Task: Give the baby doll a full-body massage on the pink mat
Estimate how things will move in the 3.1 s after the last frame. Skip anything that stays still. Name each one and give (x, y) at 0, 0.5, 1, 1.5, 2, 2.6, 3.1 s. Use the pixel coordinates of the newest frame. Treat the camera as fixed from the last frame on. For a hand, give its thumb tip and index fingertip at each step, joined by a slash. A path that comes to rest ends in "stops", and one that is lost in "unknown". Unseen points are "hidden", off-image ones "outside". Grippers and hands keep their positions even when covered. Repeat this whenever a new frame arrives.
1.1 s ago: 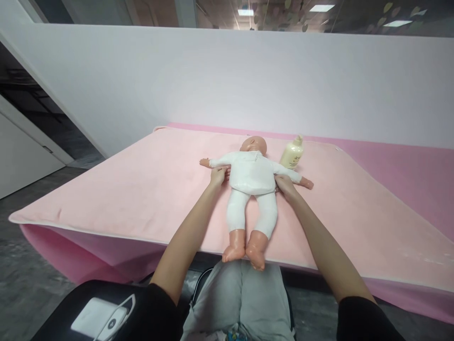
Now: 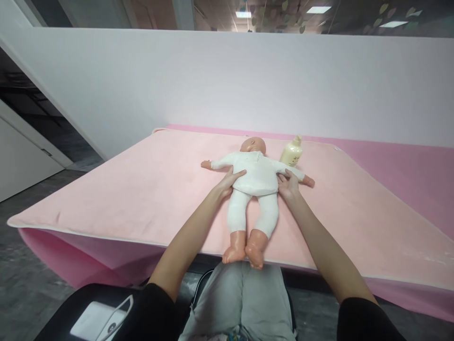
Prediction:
left hand: (247, 170)/(245, 162) (250, 173)/(251, 171) (249, 174)/(252, 173) (250, 174)/(252, 173) (250, 174)/(252, 170) (250, 173)/(251, 169) (249, 172)/(251, 174)
right hand: (284, 171)/(283, 169) (276, 168)/(271, 170) (270, 168)/(267, 168) stops

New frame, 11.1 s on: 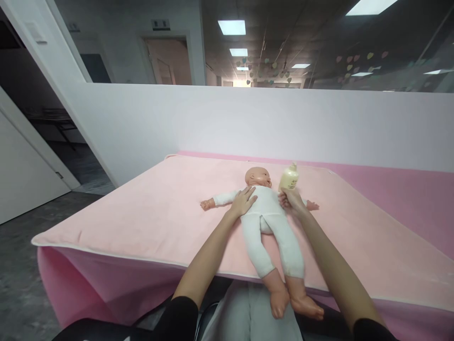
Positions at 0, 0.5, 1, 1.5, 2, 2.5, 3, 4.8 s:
left hand: (257, 197)/(256, 188) (253, 190)/(247, 191) unknown

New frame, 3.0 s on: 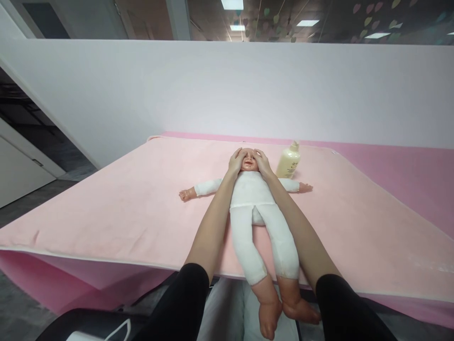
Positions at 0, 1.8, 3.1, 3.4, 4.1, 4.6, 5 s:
left hand: (243, 152)/(243, 148) (249, 167)/(241, 151) (246, 162)/(241, 151) (243, 159)/(240, 151) (237, 157)/(240, 152) (246, 163)/(240, 151) (237, 157)/(240, 153)
right hand: (253, 153)/(253, 150) (250, 167)/(259, 151) (249, 166)/(258, 152) (258, 159)/(257, 153) (258, 159)/(255, 153) (251, 165)/(257, 152) (255, 161)/(254, 153)

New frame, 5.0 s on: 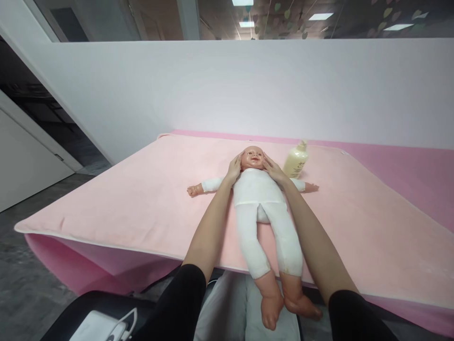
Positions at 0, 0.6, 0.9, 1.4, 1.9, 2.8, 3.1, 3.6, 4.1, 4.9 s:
left hand: (244, 156)/(246, 152) (232, 123)/(244, 115) (287, 145)/(309, 147) (284, 136)/(310, 144) (284, 147)/(297, 150) (267, 213)/(276, 193) (266, 208)/(271, 187) (256, 183)/(256, 171) (241, 179)/(249, 169) (264, 194)/(275, 195)
right hand: (261, 160)/(261, 152) (349, 118)/(337, 115) (323, 128)/(313, 126) (312, 136)/(299, 138) (311, 138)/(299, 138) (301, 129)/(285, 134) (256, 177)/(250, 179) (261, 179)/(257, 172) (253, 188)/(247, 185) (276, 179)/(272, 173)

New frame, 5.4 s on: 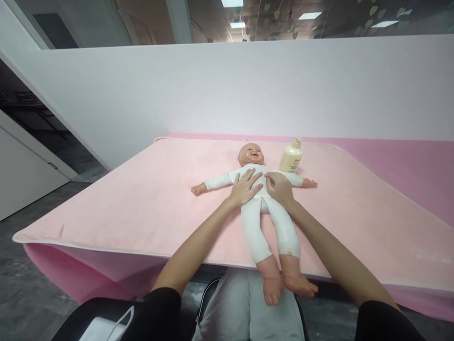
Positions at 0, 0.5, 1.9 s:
left hand: (262, 185)/(263, 174) (241, 177)/(248, 168) (262, 186)/(262, 173)
right hand: (268, 178)/(262, 176) (252, 190)/(245, 187) (268, 176)/(266, 169)

